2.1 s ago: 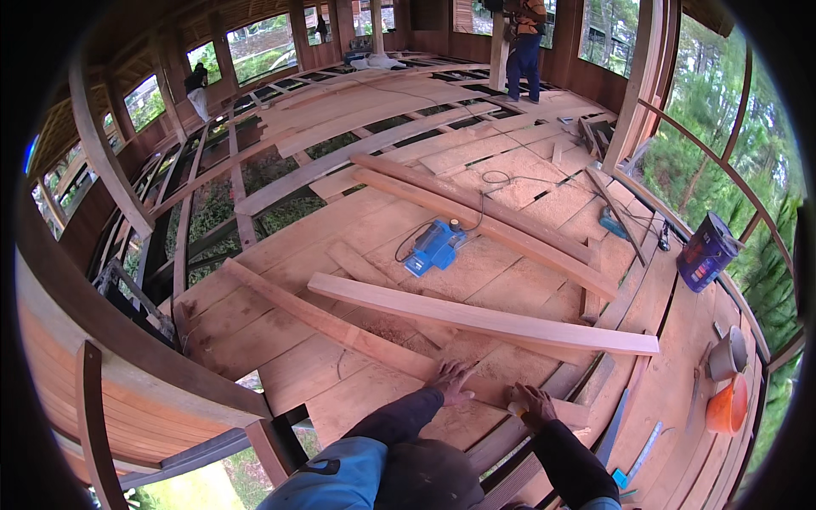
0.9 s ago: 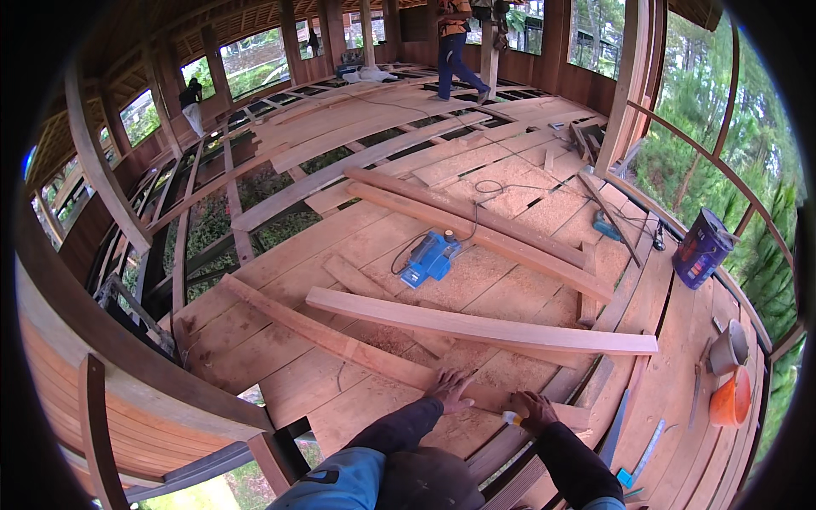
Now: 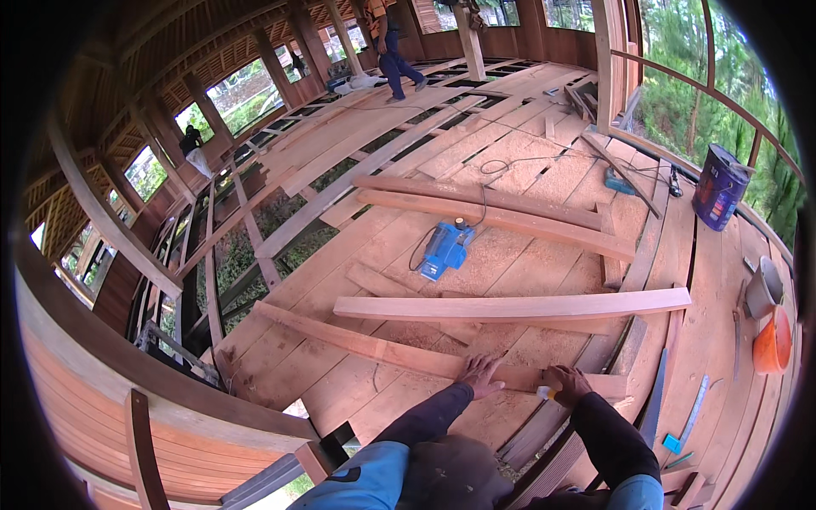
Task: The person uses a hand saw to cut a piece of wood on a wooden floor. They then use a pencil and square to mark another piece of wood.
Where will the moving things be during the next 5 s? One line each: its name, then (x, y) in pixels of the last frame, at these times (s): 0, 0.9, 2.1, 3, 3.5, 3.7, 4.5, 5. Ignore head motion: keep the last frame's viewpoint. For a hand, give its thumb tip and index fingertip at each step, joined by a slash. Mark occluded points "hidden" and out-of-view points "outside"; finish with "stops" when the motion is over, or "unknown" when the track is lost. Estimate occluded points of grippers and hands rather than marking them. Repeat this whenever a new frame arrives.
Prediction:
left hand: (502, 386)/(500, 357) (499, 383)/(499, 355) (506, 383)/(502, 354) (485, 378)/(488, 351) (487, 378)/(489, 353) (488, 376)/(487, 351) (485, 377)/(485, 350) (481, 377)/(483, 348)
right hand: (546, 394)/(550, 368) (549, 389)/(548, 367) (558, 388)/(551, 369) (568, 373)/(573, 358) (680, 448)/(679, 452) (666, 448)/(669, 457) (653, 450)/(657, 452) (655, 454)/(659, 449)

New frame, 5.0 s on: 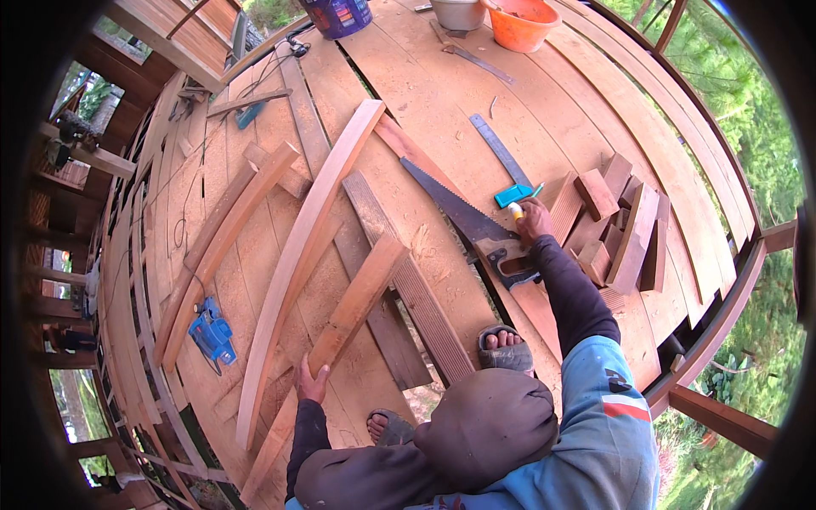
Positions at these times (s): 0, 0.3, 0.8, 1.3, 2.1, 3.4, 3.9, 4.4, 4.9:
green pencil: (535, 194) (532, 188) (525, 179) (519, 170) (323, 236) (364, 287) (360, 291) (366, 284) (365, 285)
left hand: (330, 367)/(306, 351) (339, 371)/(309, 352) (348, 363)/(316, 346) (348, 359)/(315, 342) (356, 368)/(316, 349) (347, 357)/(315, 341) (346, 361)/(312, 348) (349, 355)/(313, 340) (349, 353)/(313, 339)
right hand: (521, 214)/(519, 206) (517, 208)/(517, 200) (525, 198)/(530, 192) (519, 170)/(519, 166) (348, 237)/(344, 230) (371, 290)/(372, 278) stops

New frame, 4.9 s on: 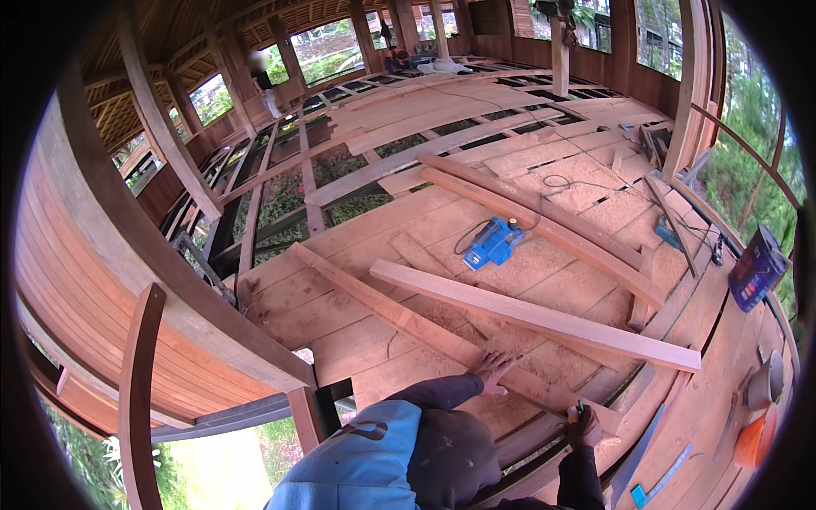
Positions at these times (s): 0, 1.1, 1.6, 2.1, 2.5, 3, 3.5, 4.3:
green pencil: (580, 408) (580, 409) (580, 410) (580, 409) (579, 410) (587, 413) (591, 414) (657, 375)
right hand: (572, 412)/(580, 407) (573, 414)/(581, 407) (572, 416)/(580, 408) (573, 415)/(580, 406) (572, 415)/(580, 408) (577, 417)/(583, 407) (585, 418)/(590, 411) (639, 391)/(645, 379)

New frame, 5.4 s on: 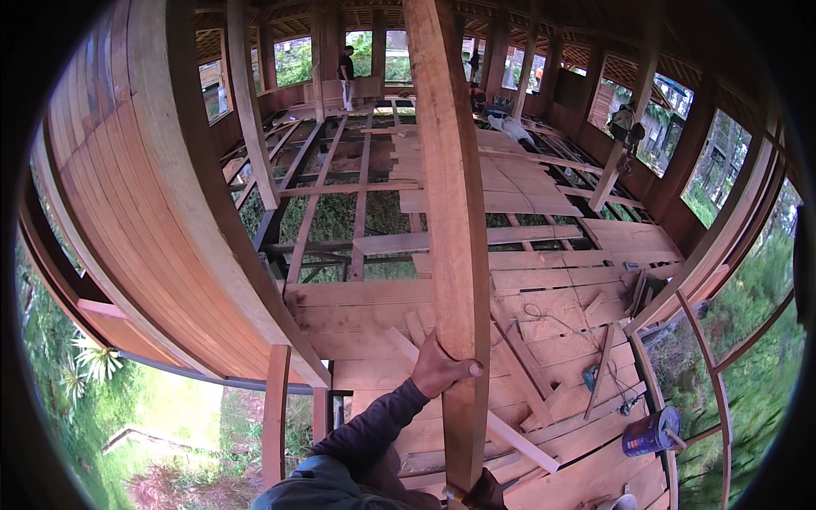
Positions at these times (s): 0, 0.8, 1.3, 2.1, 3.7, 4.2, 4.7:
long reddish-brown wooden beam: (458, 242) (333, 125) (255, 143) (204, 183) (246, 194) (248, 191) (219, 193)
left hand: (480, 368)/(467, 324) (359, 80)/(353, 36) (241, 95)/(212, 69) (207, 123)/(177, 102) unknown
right hand: (453, 479)/(463, 466) (352, 312)/(363, 281) (276, 275)/(273, 248) (253, 300)/(252, 279) (257, 294)/(257, 277) (264, 296)/(262, 275) (272, 293)/(272, 275)

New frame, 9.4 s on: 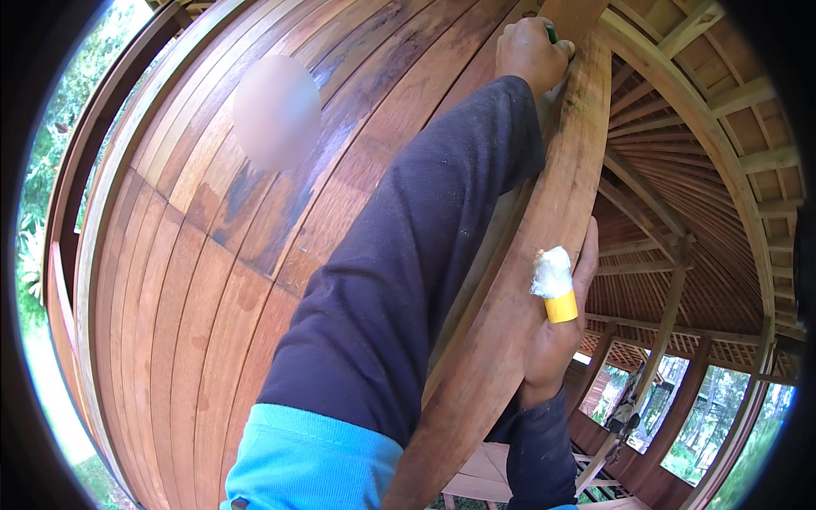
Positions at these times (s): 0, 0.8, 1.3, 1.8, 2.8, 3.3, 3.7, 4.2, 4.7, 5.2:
long reddish-brown wooden beam: (500, 334) (516, 334) (512, 331) (512, 331) (508, 345) (492, 349) (476, 360) (519, 421) (624, 456) outside
green pencil: (551, 34) (555, 48) (554, 46) (560, 30) (607, 47) (422, 145) (325, 498) outside outside outside
left hand: (569, 45)/(550, 48) (577, 57)/(564, 65) (575, 54)/(565, 61) (581, 37)/(571, 49) (609, 28)/(602, 41) (468, 124)/(430, 149) (372, 507)/(343, 470) outside outside outside
right hand: (548, 267)/(587, 222) (558, 284)/(594, 236) (554, 282)/(595, 234) (563, 281)/(596, 234) (553, 278)/(597, 233) (536, 267)/(589, 226) (517, 269)/(585, 223) (610, 327)/(630, 268) (662, 423)/(679, 404) outside/(649, 506)

